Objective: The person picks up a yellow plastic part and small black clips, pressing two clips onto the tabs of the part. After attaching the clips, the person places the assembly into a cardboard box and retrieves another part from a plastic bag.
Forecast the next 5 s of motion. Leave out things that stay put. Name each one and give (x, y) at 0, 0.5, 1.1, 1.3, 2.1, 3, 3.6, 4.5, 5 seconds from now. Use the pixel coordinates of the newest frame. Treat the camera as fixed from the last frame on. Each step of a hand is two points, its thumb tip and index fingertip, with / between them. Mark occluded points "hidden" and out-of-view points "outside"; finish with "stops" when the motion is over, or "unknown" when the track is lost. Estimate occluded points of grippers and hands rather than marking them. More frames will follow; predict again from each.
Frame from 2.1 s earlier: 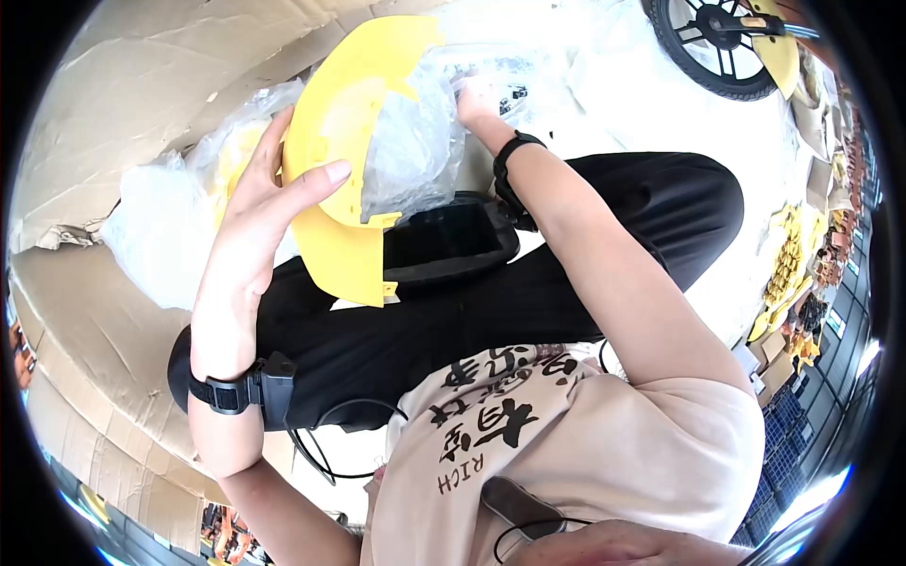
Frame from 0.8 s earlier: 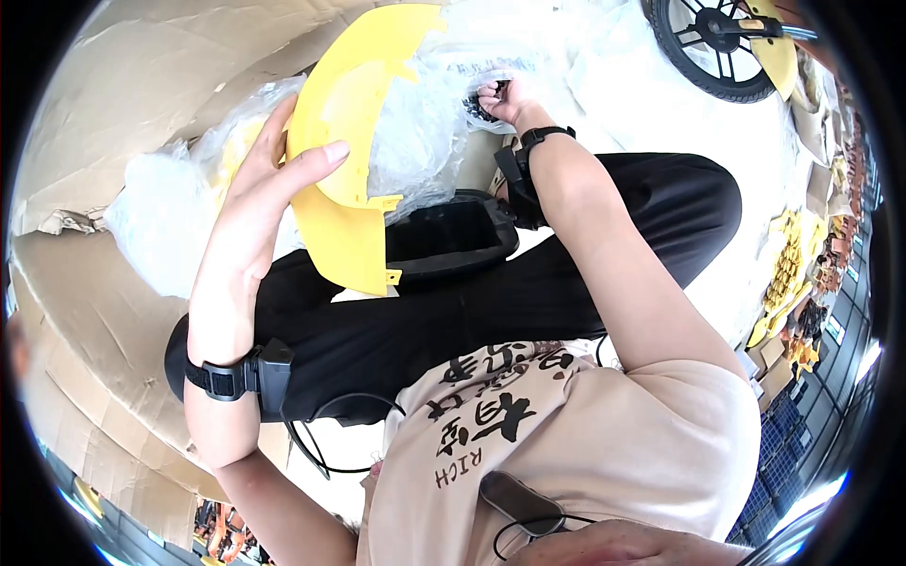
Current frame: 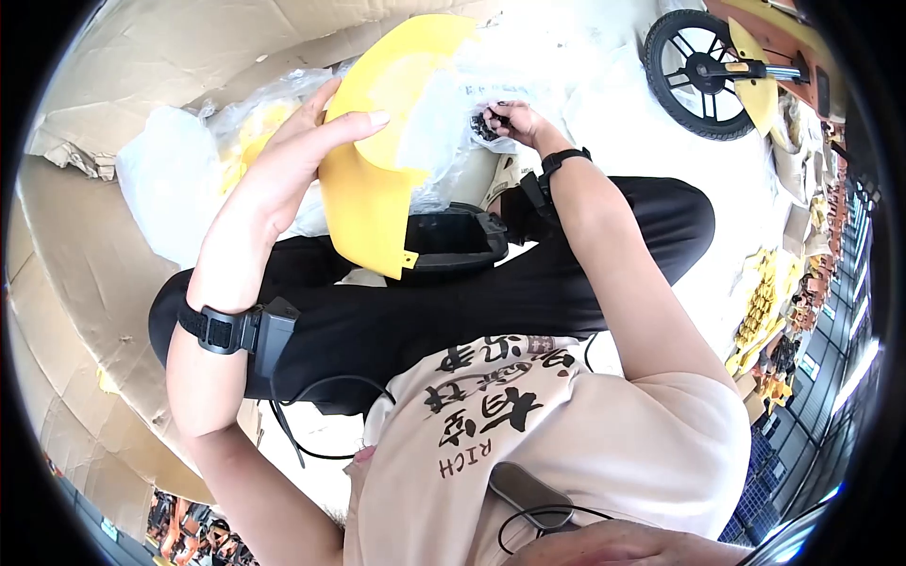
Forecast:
yellow plastic cover: (377, 146) (374, 152) (394, 126) (395, 126) (406, 114) (400, 91) (403, 96) (418, 103) (422, 101)
handful of small black clips: (497, 117) (501, 116) (540, 67) (535, 64) (537, 73) (542, 67) (559, 90) (588, 56) (594, 59)
small black clip: hidden hidden hidden hidden hidden (518, 49) (517, 47) (533, 33) (538, 41)
left hand: (386, 112)/(362, 81) (373, 112)/(356, 85) (330, 100)/(381, 85) (302, 81)/(364, 72) (341, 101)/(382, 89) (369, 117)/(354, 51) (375, 121)/(358, 58) (374, 127)/(370, 55) (373, 163)/(388, 52)
right hand: (488, 100)/(479, 104) (493, 100)/(482, 104) (530, 32)/(479, 49) (532, 30)/(471, 26) (532, 44)/(483, 50) (536, 51)/(487, 34) (532, 47)/(487, 44) (546, 36)/(523, 56) (552, 40)/(534, 64)

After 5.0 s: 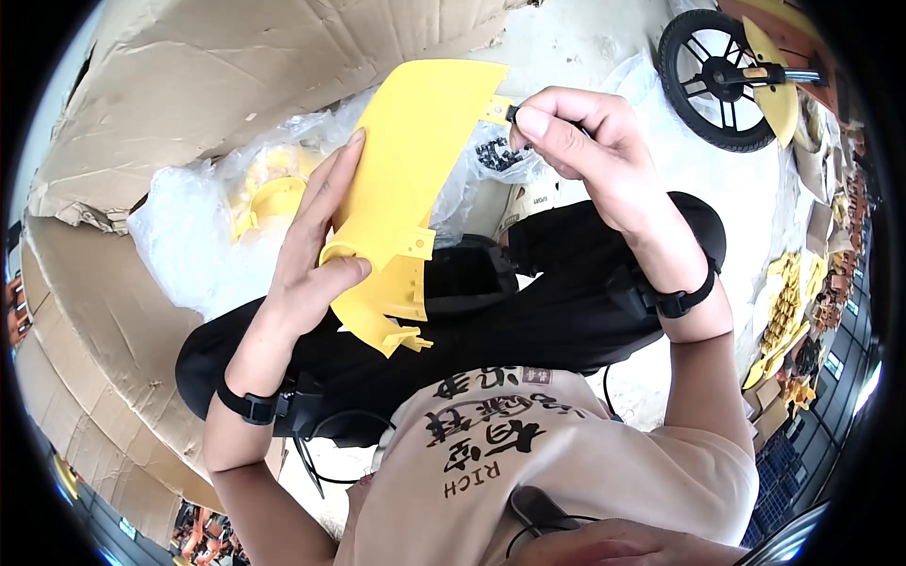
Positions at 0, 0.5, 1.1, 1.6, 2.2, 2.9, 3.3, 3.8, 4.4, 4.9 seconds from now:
yellow plastic cover: (396, 191) (414, 198) (427, 254) (423, 275) (432, 236) (421, 208) (376, 201) stops
handful of small black clips: (580, 132) (570, 137) hidden hidden hidden (539, 157) (513, 154) (514, 156) (512, 159) (517, 180)
small black clip: (514, 115) (508, 132) (466, 118) (452, 134) (500, 114) (502, 106) (409, 51) (434, 66) (438, 69) (437, 74)
left hand: (353, 264)/(359, 134) (355, 273)/(379, 151) (369, 263)/(411, 172) (395, 269)/(413, 184) (407, 257)/(393, 162) (395, 265)/(367, 137) (348, 224)/(332, 140) (355, 233)/(337, 141) (356, 233)/(338, 142) (362, 228)/(341, 146)
right hand: (528, 116)/(512, 141) (519, 130)/(502, 147) (483, 120)/(469, 157) (458, 126)/(459, 169) (506, 109)/(500, 163) (529, 89)/(470, 150) (507, 118)/(444, 105) (507, 102)/(446, 109) (502, 101)/(439, 107) (493, 122)/(450, 133)

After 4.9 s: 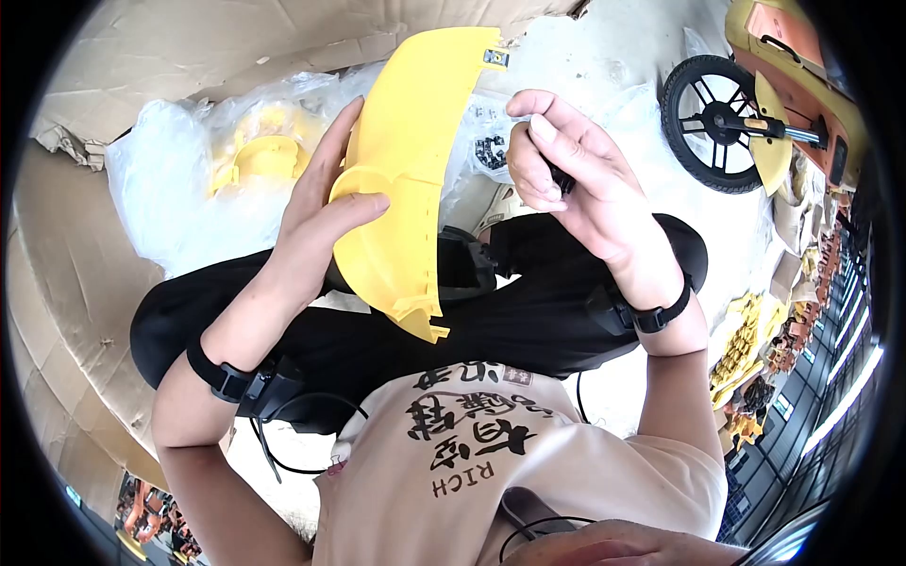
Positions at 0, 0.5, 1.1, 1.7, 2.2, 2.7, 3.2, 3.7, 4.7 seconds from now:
yellow plastic cover: (402, 177) (401, 179) (395, 166) (407, 162) (417, 170) (417, 167) (426, 186) (439, 186) (396, 198)
handful of small black clips: (561, 177) (555, 204) hidden hidden hidden hidden hidden (512, 220) (502, 202)
small black clip: (495, 58) (495, 61) (503, 54) (520, 63) (526, 72) (523, 83) (533, 74) (540, 102) hidden
small black clip: hidden (498, 154) (471, 184) (469, 205) (470, 217) (457, 211) (462, 214) (463, 228) (420, 143)
left hand: (386, 195)/(369, 107) (387, 193)/(369, 111) (376, 199)/(343, 94) (369, 206)/(348, 91) (375, 209)/(364, 96) (375, 205)/(364, 94) (396, 217)/(382, 102) (404, 230)/(407, 119) (372, 196)/(358, 107)
right hand: (550, 117)/(502, 117) (517, 157)/(473, 140) (495, 177)/(464, 190) (491, 200)/(464, 213) (483, 211)/(462, 228) (473, 204)/(462, 223) (487, 206)/(454, 217) (480, 231)/(454, 221) (497, 169)/(449, 167)

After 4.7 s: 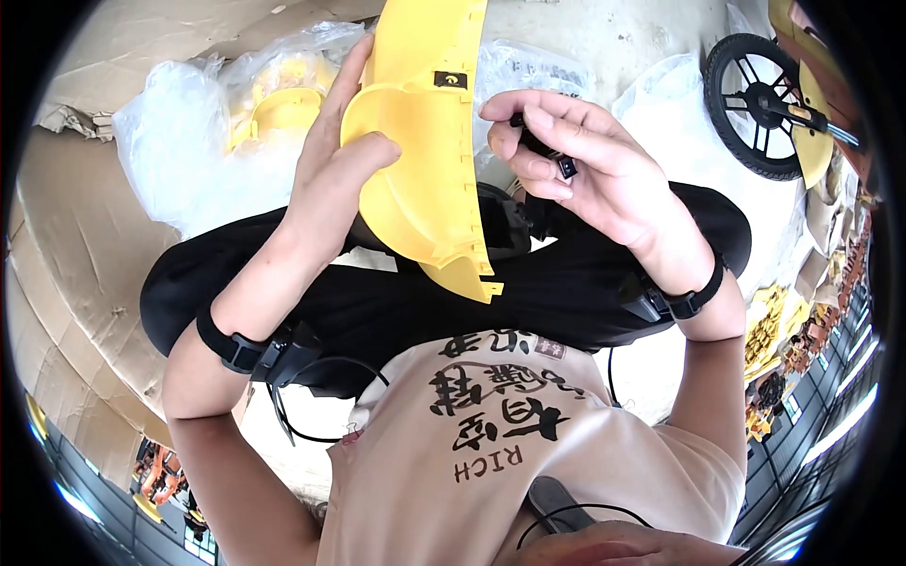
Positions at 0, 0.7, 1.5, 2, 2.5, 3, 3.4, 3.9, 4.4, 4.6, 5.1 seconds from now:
yellow plastic cover: (422, 141) (411, 147) (411, 143) (412, 148) (414, 149) (418, 153) (417, 157) (417, 158) (417, 168) (419, 169) (424, 174)
handful of small black clips: (546, 149) (550, 179) (548, 142) (545, 142) (547, 148) (536, 153) (534, 158) stops
small black clip: (450, 81) (401, 40) (395, 36) hidden hidden hidden hidden hidden hidden hidden hidden
small black clip: hidden (506, 123) (506, 143) (498, 130) (493, 141) (473, 151) (471, 153) (471, 157) (464, 174) stops
left hand: (392, 137)/(378, 44) (376, 95)/(391, 85) (372, 88)/(399, 93) (362, 88)/(391, 91) (366, 91)/(391, 90) (374, 103)/(400, 106) (374, 104)/(403, 106) (374, 106)/(398, 104) (378, 107)/(399, 106) (380, 117)/(398, 113) (382, 120)/(406, 121)
right hand: (542, 109)/(484, 106) (513, 142)/(462, 122) (517, 138)/(474, 122) (516, 122)/(487, 120) (517, 129)/(489, 130) (501, 148)/(479, 150) (502, 152)/(477, 155) (498, 151)/(476, 159) (484, 169)/(474, 169) (483, 173)/(469, 174) (490, 173)/(473, 178)

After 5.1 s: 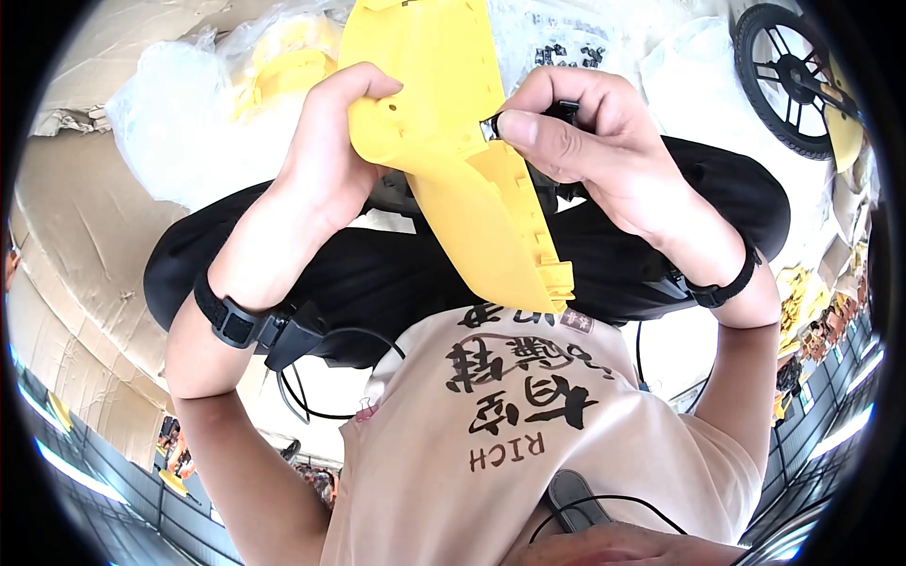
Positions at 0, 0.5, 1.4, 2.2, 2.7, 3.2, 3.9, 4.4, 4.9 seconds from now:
yellow plastic cover: (442, 130) (435, 131) (446, 122) (445, 122) (442, 116) (413, 100) (378, 94) (370, 87) (372, 84)
handful of small black clips: (566, 116) (561, 128) (569, 114) (587, 124) (582, 115) (599, 111) (618, 114) (614, 108) (610, 103)
small black clip: hidden hidden outside outside outside outside (290, 15) (263, 23) (259, 19)
small black clip: (491, 127) (480, 137) (456, 127) (458, 127) (456, 127) (382, 82) (413, 107) (380, 86) (370, 72)
small black clip: hidden hidden hidden hidden hidden (557, 75) (552, 65) (542, 101) (547, 99)
left hand: (390, 73)/(420, 73) (390, 74)/(419, 75) (381, 71)/(409, 68) (371, 67)/(406, 70) (375, 63)/(407, 66) (317, 55)/(357, 51) (308, 76)/(332, 60) (290, 80)/(316, 62) (288, 73)/(321, 55)
right hand: (519, 126)/(498, 133) (497, 140)/(500, 143) (574, 54)/(485, 66) (563, 52)/(549, 123) (594, 19)/(562, 111) (578, 55)/(505, 47) (570, 50)/(521, 58) (564, 97)/(540, 101) (572, 94)/(553, 96)

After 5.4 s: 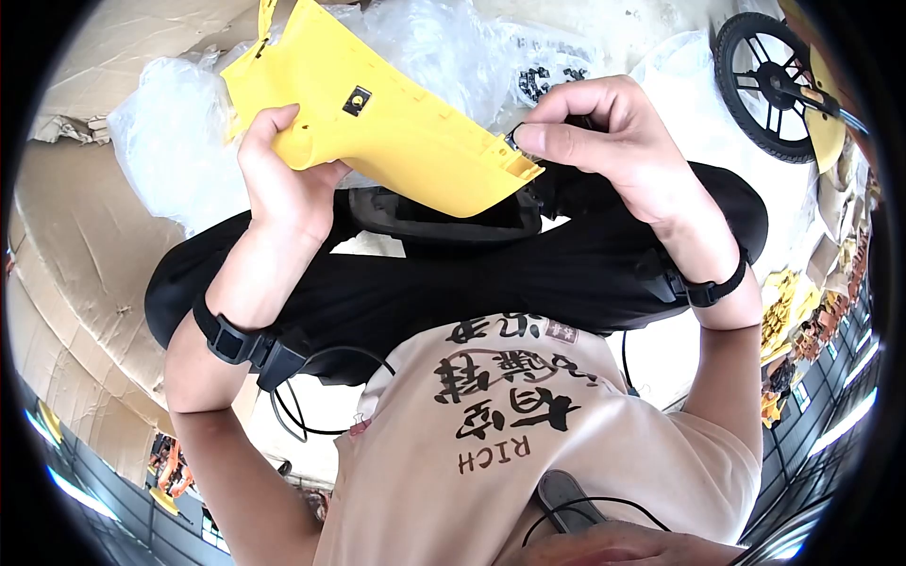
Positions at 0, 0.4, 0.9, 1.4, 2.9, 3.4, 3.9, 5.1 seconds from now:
yellow plastic cover: (365, 113) (367, 116) (362, 116) (365, 114) (99, 335) hidden hidden hidden
handful of small black clips: (580, 123) (572, 146) (547, 159) hidden (609, 99) (598, 113) (628, 83) (665, 63)
small black clip: (263, 47) (274, 44) (279, 37) (272, 42) hidden hidden hidden hidden
small black clip: (514, 137) (503, 152) (480, 166) (493, 166) hidden hidden hidden hidden
yellow plastic cover: hidden hidden hidden hidden (306, 99) (306, 99) (306, 99) (423, 52)
left hand: (288, 100)/(318, 87) (293, 96)/(318, 84) (292, 93)/(311, 83) (296, 97)/(320, 81) (101, 366)/(105, 348) unknown
right hand: (528, 137)/(517, 143) (518, 154)/(515, 156) (489, 169)/(493, 169) (499, 149)/(499, 169) (591, 34)/(551, 41) (575, 51)/(531, 56) (627, 38)/(583, 33) (667, 20)/(632, 14)

